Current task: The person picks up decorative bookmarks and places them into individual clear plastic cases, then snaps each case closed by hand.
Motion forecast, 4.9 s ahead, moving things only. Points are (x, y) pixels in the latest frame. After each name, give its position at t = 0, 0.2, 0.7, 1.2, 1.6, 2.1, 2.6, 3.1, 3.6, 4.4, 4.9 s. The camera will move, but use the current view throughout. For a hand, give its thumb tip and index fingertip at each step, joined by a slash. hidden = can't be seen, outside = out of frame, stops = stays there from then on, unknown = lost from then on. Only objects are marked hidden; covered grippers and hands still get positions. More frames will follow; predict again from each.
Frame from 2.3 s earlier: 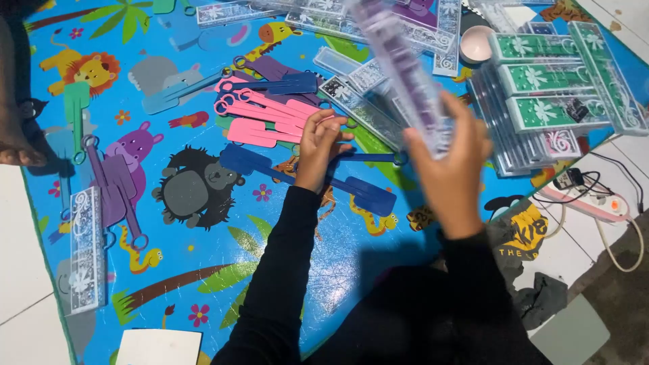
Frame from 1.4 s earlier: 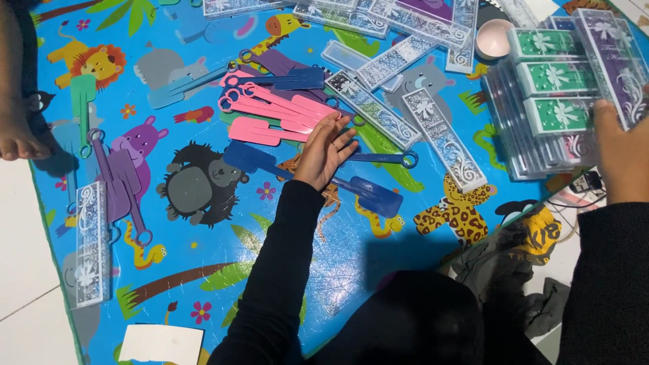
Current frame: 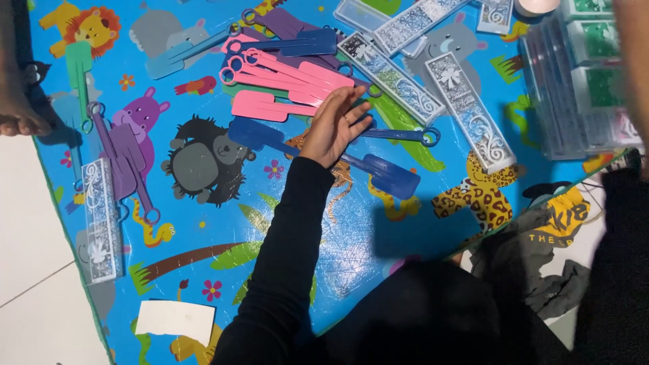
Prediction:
clear case with white floral print: (390, 78) (390, 78) (390, 78) (390, 78) (390, 78) (390, 78) (402, 58) (348, 82) (346, 83) (350, 83) (345, 80)
small black printed card: (356, 48) (356, 48) (356, 48) (356, 48) (356, 48) (356, 48) (367, 16) (301, 59) (297, 60) (298, 60) (299, 69)
left hand: (342, 92)/(350, 89) (343, 89)/(351, 88) (330, 87)/(334, 99) (337, 85)/(341, 101) (348, 84)/(353, 100) (350, 86)/(356, 99) (387, 110)/(384, 105) (390, 107)/(385, 71) (382, 101)/(382, 73) (385, 102)/(383, 74) (400, 117)/(379, 74)

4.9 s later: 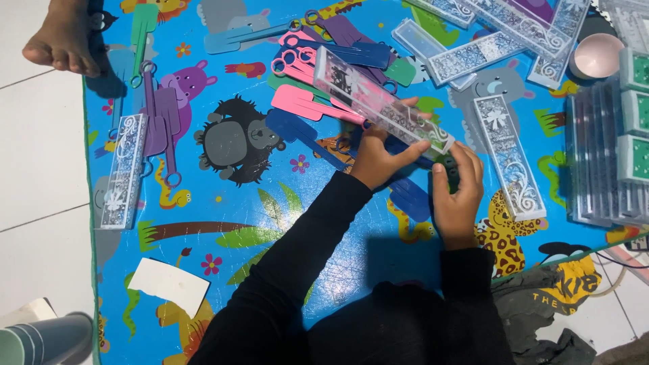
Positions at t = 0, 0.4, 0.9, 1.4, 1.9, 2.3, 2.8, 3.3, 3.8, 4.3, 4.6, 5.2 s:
clear case with white floral print: (383, 101) (382, 95) (384, 97) (398, 97) (392, 99) (415, 87) (414, 81) (415, 92) (402, 94) (397, 91) stops
small black printed card: (343, 81) (350, 67) (365, 76) (386, 99) (394, 100) hidden hidden hidden hidden (422, 160) stops
left hand: (428, 148)/(417, 102) (421, 140)/(411, 98) (421, 141)/(418, 95) (428, 144)/(426, 102) (423, 148)/(425, 102) (444, 156)/(439, 104) (444, 147)/(441, 103) (431, 154)/(439, 107) (419, 139)/(428, 104) (413, 132)/(420, 102) stops
right hand: (440, 165)/(449, 143) (435, 168)/(444, 146) (429, 168)/(434, 146) (428, 169)/(432, 147) (420, 171)/(426, 150) (407, 181)/(425, 151) (406, 183)/(428, 150) (407, 179)/(431, 145) (417, 174)/(421, 153) (424, 169)/(420, 171) (430, 168)/(419, 171) (432, 168)/(421, 172)

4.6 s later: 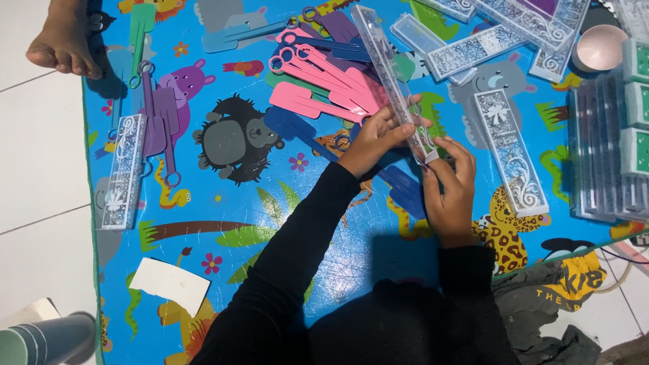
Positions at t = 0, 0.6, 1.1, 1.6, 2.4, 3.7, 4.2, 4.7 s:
clear case with white floral print: (394, 85) (395, 84) (387, 71) (326, 53) (245, 44) (240, 75) (289, 74) (349, 107)
dark blue paddle-shaped bookmark: (315, 143) (315, 143) (315, 143) (315, 143) (315, 143) (305, 171) (432, 164) (484, 151)
small black printed card: (421, 157) (421, 158) (423, 162) (450, 153) (458, 148) (461, 141) stops
left hand: (412, 126)/(419, 96) (411, 125)/(417, 96) (402, 115)/(410, 89) (340, 85)/(352, 54) (248, 72)/(266, 29) (274, 75)/(268, 56) (332, 80)/(326, 72) (394, 136)/(391, 92)
right hand: (429, 164)/(419, 166) (431, 163)/(420, 167) (437, 164)/(420, 158) (454, 163)/(456, 141) (439, 167)/(447, 146) (351, 204)/(339, 182) (473, 187)/(479, 185) (534, 192)/(529, 180)

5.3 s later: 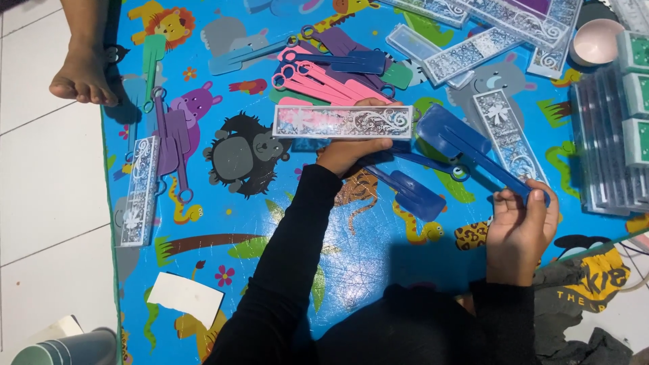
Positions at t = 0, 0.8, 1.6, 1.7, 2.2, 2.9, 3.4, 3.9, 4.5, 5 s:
clear case with white floral print: (343, 122) (347, 116) (353, 117) (354, 119) (353, 117) (354, 124) (356, 125) (357, 127) (364, 127) (374, 133)
dark blue paddle-shaped bookmark: (477, 155) (479, 159) (478, 175) (478, 177) (475, 179) (474, 181) (471, 181) (471, 179) (463, 174) (443, 167)
left hand: (389, 149)/(383, 107) (386, 143)/(384, 106) (381, 146)/(385, 132) (380, 151)/(385, 127) (382, 156)/(392, 120) (378, 168)/(392, 129) (380, 173)/(394, 131) (389, 175)/(402, 128) (402, 174)/(412, 126) (408, 180)/(418, 132)
right hand: (535, 193)/(532, 183) (540, 194)/(537, 187) (541, 196)/(531, 192) (543, 196)/(532, 193) (541, 194)/(531, 191) (539, 191)/(528, 189) (532, 191)/(526, 187) (535, 190)/(530, 187) (519, 190)/(515, 183) (496, 189)/(491, 183)

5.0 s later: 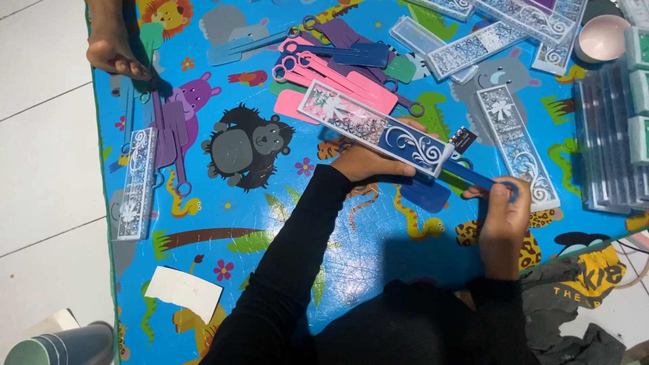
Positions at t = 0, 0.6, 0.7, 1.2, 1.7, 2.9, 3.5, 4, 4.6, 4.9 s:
clear case with white floral print: (375, 129) (384, 131) (385, 133) (382, 128) (377, 125) (379, 128) (383, 128) (371, 120) (359, 112) (359, 112)
dark blue paddle-shaped bookmark: (446, 163) (424, 155) (416, 152) (398, 140) (396, 133) (377, 127) (380, 126) (368, 119) (356, 112) (356, 112)
left hand: (408, 176)/(420, 129) (421, 185)/(430, 137) (423, 186)/(432, 139) (424, 180)/(431, 132) (422, 168)/(425, 122) (429, 179)/(433, 133) (422, 179)/(429, 133) (404, 149)/(410, 124) (389, 131)/(395, 115) (386, 129)/(396, 111)
right hand: (497, 186)/(492, 180) (463, 190)/(468, 175) (455, 194)/(466, 171) (462, 190)/(480, 161) (461, 192)/(468, 165) (434, 199)/(445, 169) (430, 198)/(441, 174) (468, 179)/(471, 161) (469, 155)/(479, 132) (467, 154)/(482, 134)

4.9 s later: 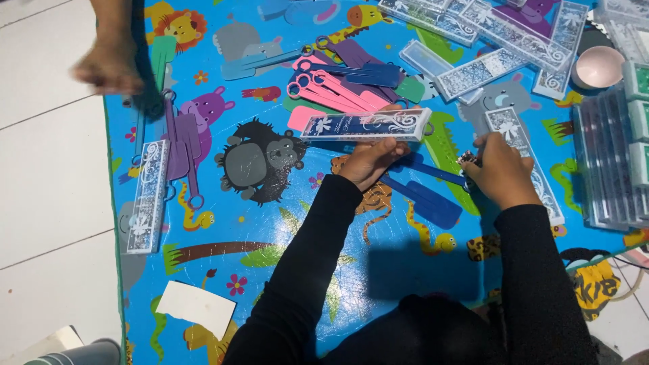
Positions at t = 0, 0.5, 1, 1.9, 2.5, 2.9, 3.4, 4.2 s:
clear case with white floral print: (365, 126) (366, 130) (365, 131) (374, 134) (375, 131) (377, 133) (383, 137) (385, 138)
dark blue paddle-shaped bookmark: (362, 126) (363, 130) (362, 132) (370, 134) (371, 131) (374, 133) (380, 138) (381, 138)
small black printed card: (467, 160) (454, 149) (433, 130) (456, 139) (456, 140) (456, 136) (445, 134) (429, 134)
left hand: (392, 143)/(400, 126) (395, 146)/(403, 142) (402, 144)/(402, 127) (411, 156)/(412, 128) (411, 154)/(411, 128) (413, 155)/(414, 128) (422, 157)/(423, 126) (422, 157)/(423, 125)
right hand: (465, 167)/(478, 149) (426, 126)/(442, 121) (436, 133)/(446, 135) (459, 145)/(451, 137) (457, 142)/(467, 135) (464, 142)/(465, 123) (464, 142)/(462, 134) (441, 142)/(444, 136)

